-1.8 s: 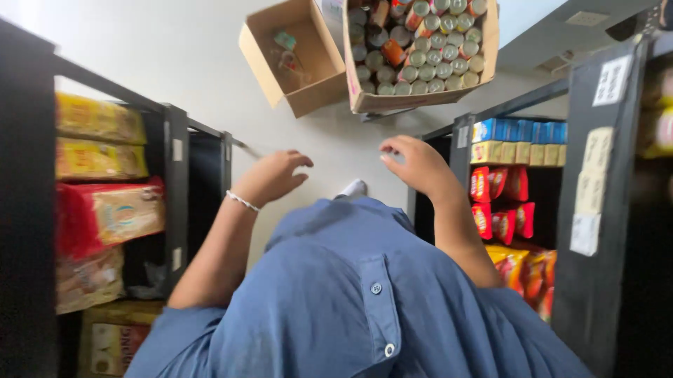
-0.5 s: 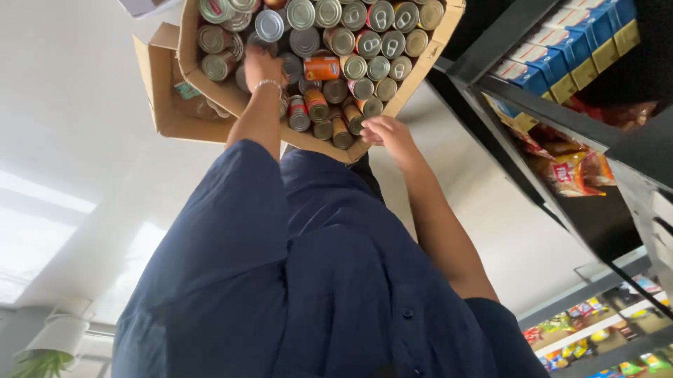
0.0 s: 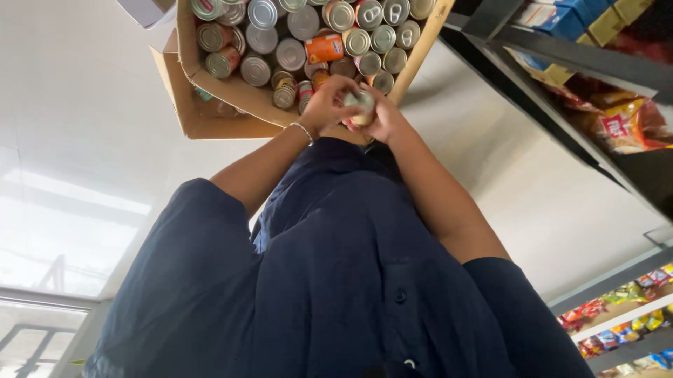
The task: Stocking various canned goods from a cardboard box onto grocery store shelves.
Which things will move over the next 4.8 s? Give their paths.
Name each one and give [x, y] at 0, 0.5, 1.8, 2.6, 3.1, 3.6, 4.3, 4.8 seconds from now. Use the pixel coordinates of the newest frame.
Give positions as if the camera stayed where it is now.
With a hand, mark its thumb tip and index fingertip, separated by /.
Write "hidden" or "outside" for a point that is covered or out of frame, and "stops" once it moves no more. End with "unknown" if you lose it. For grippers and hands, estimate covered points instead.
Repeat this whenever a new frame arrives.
red can with cream back label: [359, 107] [395, 140] [382, 136] [368, 105] [359, 100] [373, 99] [469, 215] [548, 346]
bright orange can: [324, 48] [333, 49] [350, 124] [335, 88] [325, 85] [340, 82] [450, 186] [566, 326]
orange and yellow can with red logo: [213, 38] [213, 38] [213, 38] [228, 29] [224, 33] [230, 32] [387, 116] [579, 307]
orange and yellow can: [222, 63] [222, 63] [222, 63] hidden hidden hidden [368, 140] [533, 284]
left hand: [357, 105]/[351, 87] [321, 65]/[319, 39] [353, 139]/[364, 103] [254, 46]/[217, 27] [239, 28]/[201, 30] [243, 32]/[204, 15] [385, 113]/[376, 92] [576, 288]/[563, 295]
right hand: [372, 83]/[352, 91] [391, 121]/[376, 126] [372, 94]/[348, 110] [354, 63]/[324, 63] [347, 62]/[317, 60] [362, 55]/[333, 52] [452, 171]/[426, 163] [566, 328]/[562, 336]

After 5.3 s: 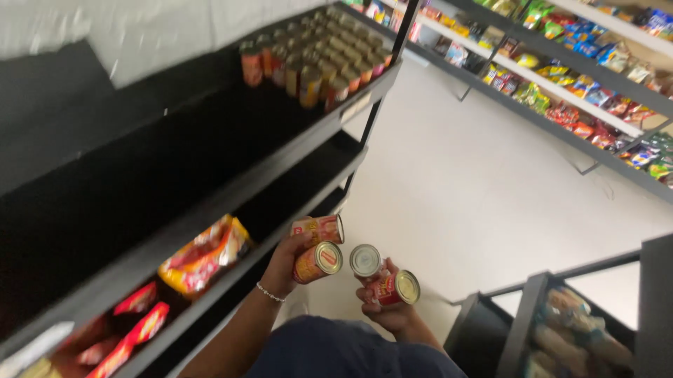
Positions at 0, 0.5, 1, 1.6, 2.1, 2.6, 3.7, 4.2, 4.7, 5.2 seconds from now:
red can with cream back label: [395, 289] [403, 195] [383, 133] [379, 136] [384, 137] [379, 141] [367, 124] [357, 146] [352, 137] [317, 84]
bright orange can: [366, 262] [377, 173] [363, 125] [361, 128] [364, 128] [360, 134] [352, 86] [297, 89] stops
orange and yellow can with red logo: [318, 230] [321, 97] [288, 82] [275, 59] stops
orange and yellow can: [318, 262] [311, 148] [282, 117] [285, 105] [299, 121] [286, 100] [283, 75] stops
left hand: [309, 231]/[318, 220] [307, 108]/[302, 99] [286, 86]/[259, 76] [271, 84]/[241, 54] [311, 126]/[285, 114] [298, 99]/[283, 91] [370, 96]/[353, 75] [312, 100]/[292, 79] [343, 91]/[321, 67] [345, 81]/[328, 50]
right hand: [390, 259]/[377, 274] [393, 164]/[379, 175] [368, 110]/[373, 120] [364, 111]/[365, 119] [369, 113]/[366, 121] [367, 117]/[363, 125] [362, 99]/[357, 109] [364, 125]/[358, 133] [362, 110]/[353, 123] [366, 111]/[353, 115]

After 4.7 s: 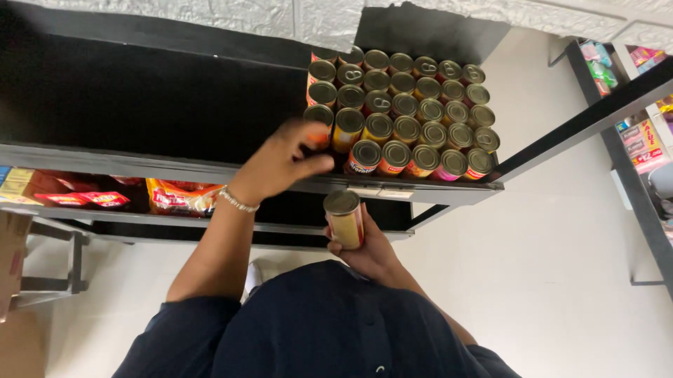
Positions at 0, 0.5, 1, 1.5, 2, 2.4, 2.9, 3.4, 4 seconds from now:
red can with cream back label: [345, 218] [316, 135] [337, 151] [333, 150] [333, 150] hidden hidden hidden hidden
left hand: [327, 168]/[322, 122] [323, 160]/[322, 109] [346, 168]/[351, 135] [249, 243]/[251, 235] outside outside outside outside outside
right hand: [364, 204]/[337, 208] [354, 210]/[341, 200] [357, 227]/[349, 230] [300, 241]/[292, 248] [142, 315]/[137, 322] outside outside outside outside

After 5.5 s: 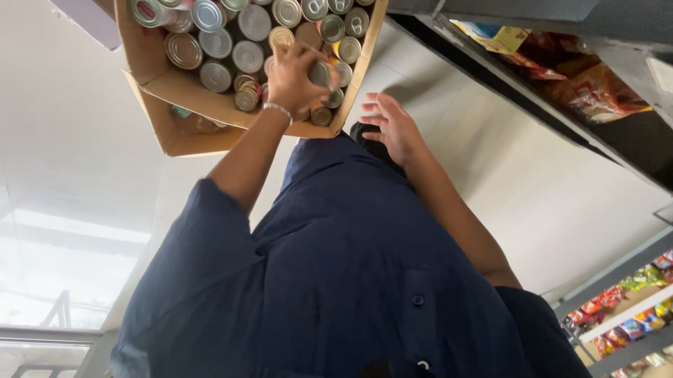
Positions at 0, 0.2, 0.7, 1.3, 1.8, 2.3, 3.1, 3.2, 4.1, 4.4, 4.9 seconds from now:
yellow can with red lettering: [282, 42] [355, 91] [388, 118] [389, 96] [380, 98] [382, 100] [388, 104] [388, 102] [463, 163] [536, 256] [583, 338]
red can with picture label: [321, 77] [359, 128] [405, 151] [397, 137] [390, 139] [391, 139] [394, 144] [394, 142] [450, 196] [507, 270] [549, 333]
red and cream can: hidden hidden hidden hidden hidden hidden hidden hidden [413, 127] [520, 240] [634, 329]
red pull-tab can with food picture: hidden hidden hidden hidden hidden hidden hidden hidden [399, 172] [493, 272] [597, 340]
left hand: [328, 91]/[323, 63] [356, 141]/[373, 109] [387, 50]/[374, 43] [323, 39]/[339, 10] [327, 46]/[339, 10] [324, 44]/[341, 19] [319, 45]/[328, 15] [318, 44]/[328, 14] [397, 140]/[407, 100] [504, 246]/[518, 222] [625, 330]/[640, 309]
right hand: [377, 101]/[362, 103] [380, 80]/[349, 97] [415, 98]/[379, 103] [416, 79]/[376, 83] [406, 78]/[368, 85] [407, 81]/[369, 85] [414, 87]/[377, 88] [413, 88]/[376, 89] [491, 152]/[450, 140] [555, 252]/[536, 242] [578, 333]/[583, 320]

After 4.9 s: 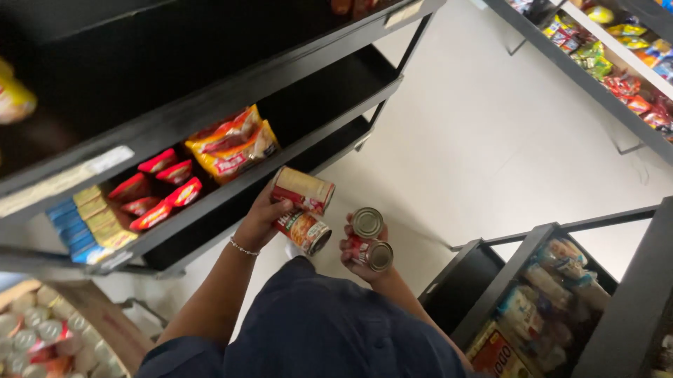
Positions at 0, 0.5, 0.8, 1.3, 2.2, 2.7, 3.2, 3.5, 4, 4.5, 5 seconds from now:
yellow can with red lettering: [367, 223] [399, 128] [397, 97] [402, 46] [381, 50] [380, 54] [384, 35] outside outside outside outside
red can with picture label: [370, 253] [403, 147] [403, 111] [426, 47] [412, 46] [409, 53] [420, 33] [428, 13] [416, 31] [407, 17] outside
red and cream can: [304, 190] [319, 15] outside outside outside outside outside outside outside outside outside
red pull-tab can with food picture: [304, 230] [327, 56] outside [340, 2] [345, 4] outside outside stops
left hand: [289, 204]/[297, 178] [317, 26]/[305, 10] outside outside outside [357, 5]/outside [384, 24]/outside [402, 15]/outside [344, 1]/outside outside [408, 9]/outside
right hand: [382, 219]/[350, 216] [416, 125]/[391, 128] [410, 93]/[386, 91] [406, 37]/[389, 45] [382, 36]/[367, 53] [384, 41]/[370, 58] [393, 26]/[381, 41] [391, 9]/[386, 22] [388, 41]/[384, 45] [392, 31]/[376, 41] [385, 5]/[366, 11]

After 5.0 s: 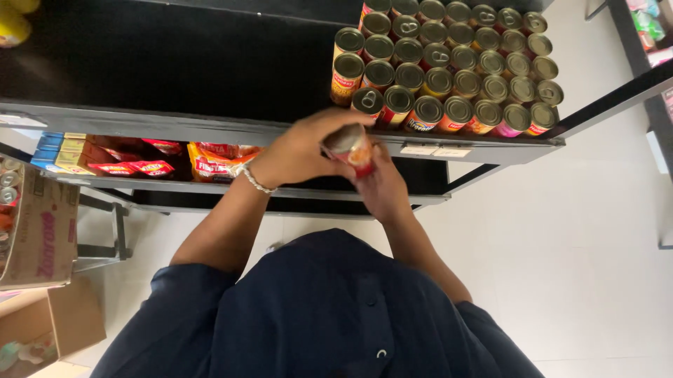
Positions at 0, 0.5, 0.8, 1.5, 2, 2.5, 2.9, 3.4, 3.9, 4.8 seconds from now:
yellow can with red lettering: [347, 77] [347, 77] [347, 77] [350, 36] [350, 33] [346, 24] [346, 27] [346, 27] hidden hidden
red can with picture label: [350, 150] [332, 98] [335, 97] [352, 64] [348, 64] [345, 54] [344, 61] [344, 61] hidden hidden
red and cream can: [348, 44] [348, 44] [348, 44] [345, 14] [343, 11] outside [348, 3] [348, 3] hidden hidden
left hand: [353, 178]/[371, 122] [336, 117]/[337, 68] [334, 115]/[332, 68] [332, 77]/[332, 40] [351, 92]/[328, 40] [343, 92]/[339, 26] [322, 121]/[320, 117] [344, 127]/[341, 122] [222, 262]/[219, 236] [28, 352]/[27, 342]
right hand: [373, 144]/[354, 135] [352, 159]/[363, 126] [353, 157]/[361, 126] [356, 157]/[362, 126] [352, 157]/[356, 122] [350, 158]/[360, 123] [356, 164]/[365, 127] [356, 179]/[364, 142] [237, 248]/[233, 241] outside

